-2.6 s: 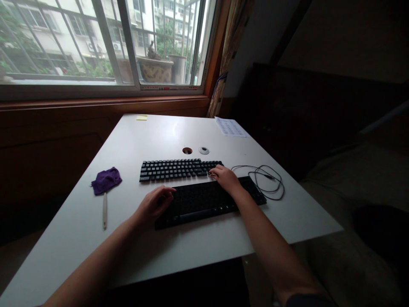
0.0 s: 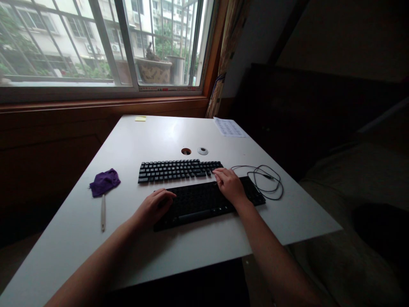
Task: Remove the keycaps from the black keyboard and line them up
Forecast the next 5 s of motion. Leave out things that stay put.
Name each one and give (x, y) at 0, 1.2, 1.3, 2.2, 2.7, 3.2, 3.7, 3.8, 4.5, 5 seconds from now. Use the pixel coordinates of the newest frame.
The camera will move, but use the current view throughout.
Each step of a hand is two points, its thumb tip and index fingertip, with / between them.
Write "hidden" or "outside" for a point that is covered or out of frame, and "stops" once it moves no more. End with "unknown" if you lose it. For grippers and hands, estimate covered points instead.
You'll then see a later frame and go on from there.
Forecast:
metal wire keycap puller: (219, 181) (203, 185) (203, 185) (202, 185) (202, 185) (214, 180) (211, 181) (211, 181) (222, 177) (264, 193)
right hand: (217, 176)/(212, 173) (201, 181)/(198, 175) (201, 181)/(198, 175) (200, 181)/(198, 175) (200, 181)/(198, 175) (217, 179)/(211, 173) (215, 180)/(209, 174) (215, 180)/(209, 174) (221, 173)/(218, 169) (275, 183)/(263, 184)

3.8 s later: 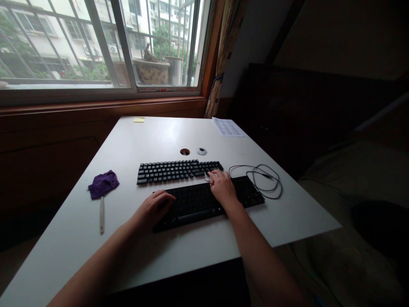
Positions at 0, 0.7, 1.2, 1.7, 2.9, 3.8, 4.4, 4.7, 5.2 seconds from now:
metal wire keycap puller: (210, 181) (221, 176) (262, 192) (265, 194) (259, 190) (257, 190) (200, 194) (196, 196) (196, 200)
black keycap: hidden hidden hidden hidden hidden (244, 192) (181, 199) (176, 203) (175, 201)
right hand: (214, 180)/(208, 174) (219, 173)/(216, 169) (273, 182)/(262, 184) (261, 187)/(258, 189) (251, 189)/(252, 192) (254, 185)/(253, 188) (196, 194)/(193, 193) (189, 198)/(186, 197) (185, 203)/(182, 200)

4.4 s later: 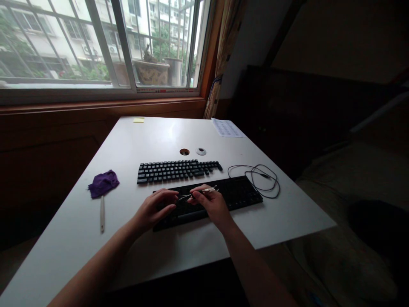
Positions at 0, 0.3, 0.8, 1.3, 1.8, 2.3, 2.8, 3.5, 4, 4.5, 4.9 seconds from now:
metal wire keycap puller: (199, 193) (196, 195) (196, 199) (193, 201) (196, 201) (192, 215) (190, 219) (224, 181) (218, 175) (221, 176) (218, 182)
black keycap: (181, 198) (176, 202) (175, 200) (174, 201) (171, 196) (176, 199) (176, 205) (219, 178) (214, 175) stops
left hand: (174, 207)/(178, 196) (173, 207)/(177, 196) (172, 203)/(172, 196) (174, 202)/(175, 197) (169, 195)/(169, 190) (173, 202)/(173, 189) (173, 206)/(175, 193) (167, 194)/(169, 192) (167, 196)/(170, 193) stops
right hand: (196, 193)/(192, 192) (189, 196)/(186, 196) (185, 201)/(182, 199) (182, 204)/(179, 202) (189, 201)/(185, 201) (188, 206)/(181, 200) (180, 210)/(175, 202) (222, 181)/(218, 178) (217, 177)/(214, 175) (223, 175)/(216, 172) (216, 181)/(212, 176)

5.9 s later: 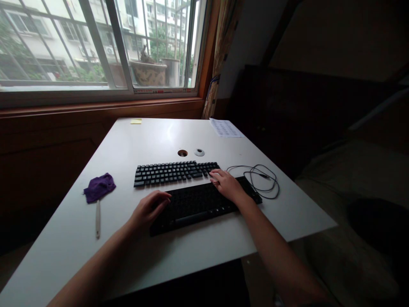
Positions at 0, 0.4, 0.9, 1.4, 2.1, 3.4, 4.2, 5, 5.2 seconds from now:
metal wire keycap puller: (215, 182) (215, 181) (214, 181) (215, 181) (237, 178) (255, 190) (227, 191) (196, 202) (195, 205)
black keycap: hidden hidden hidden hidden hidden hidden (218, 194) (176, 203) (175, 205)
left hand: (166, 202)/(170, 198) (167, 202)/(170, 198) (166, 202)/(170, 198) (167, 202)/(170, 198) (166, 203)/(170, 199) (168, 204)/(172, 203) (168, 204)/(173, 203) (172, 208)/(174, 198) (172, 207)/(173, 199)
right hand: (212, 180)/(209, 174) (212, 180)/(208, 174) (212, 180)/(208, 174) (212, 180)/(208, 174) (233, 173)/(229, 171) (252, 184)/(254, 192) (226, 185)/(226, 192) (182, 202)/(180, 203) (180, 206)/(177, 206)

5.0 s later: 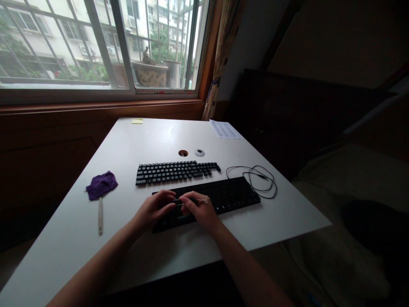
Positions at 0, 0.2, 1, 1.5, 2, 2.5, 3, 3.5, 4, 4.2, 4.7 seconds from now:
metal wire keycap puller: (197, 200) (196, 203) (198, 204) (198, 203) (199, 203) (199, 213) (191, 220) (213, 187) hidden hidden hidden
black keycap: (178, 201) (177, 203) (177, 201) (174, 202) (173, 205) (173, 207) (174, 208) (207, 184) (216, 176) stops
left hand: (174, 205)/(175, 196) (174, 205)/(175, 197) (175, 203)/(174, 198) (171, 200)/(173, 197) (169, 204)/(171, 192) (171, 203)/(169, 203) (174, 205)/(171, 203) (169, 197)/(168, 200) (168, 201)/(167, 203) stops
right hand: (184, 200)/(181, 201) (182, 204)/(179, 204) (183, 203)/(179, 201) (186, 203)/(181, 201) (188, 204)/(183, 202) (191, 202)/(183, 200) (179, 212)/(174, 205) (209, 186)/(207, 183) (218, 176)/(217, 174) stops

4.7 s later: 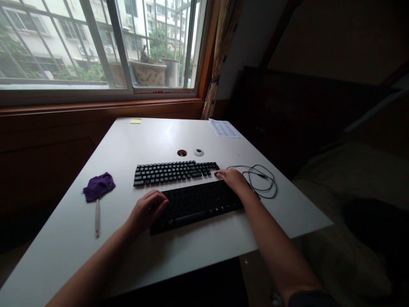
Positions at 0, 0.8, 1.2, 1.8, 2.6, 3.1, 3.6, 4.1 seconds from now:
metal wire keycap puller: hidden (220, 180) (219, 179) (221, 176) (263, 191) (263, 192) (256, 189) (259, 189)
right hand: (218, 175)/(216, 173) (220, 179)/(215, 175) (218, 178)/(213, 173) (220, 175)/(216, 171) (257, 185)/(260, 193) (261, 185)/(260, 190) (249, 189)/(251, 193) (251, 186)/(254, 194)

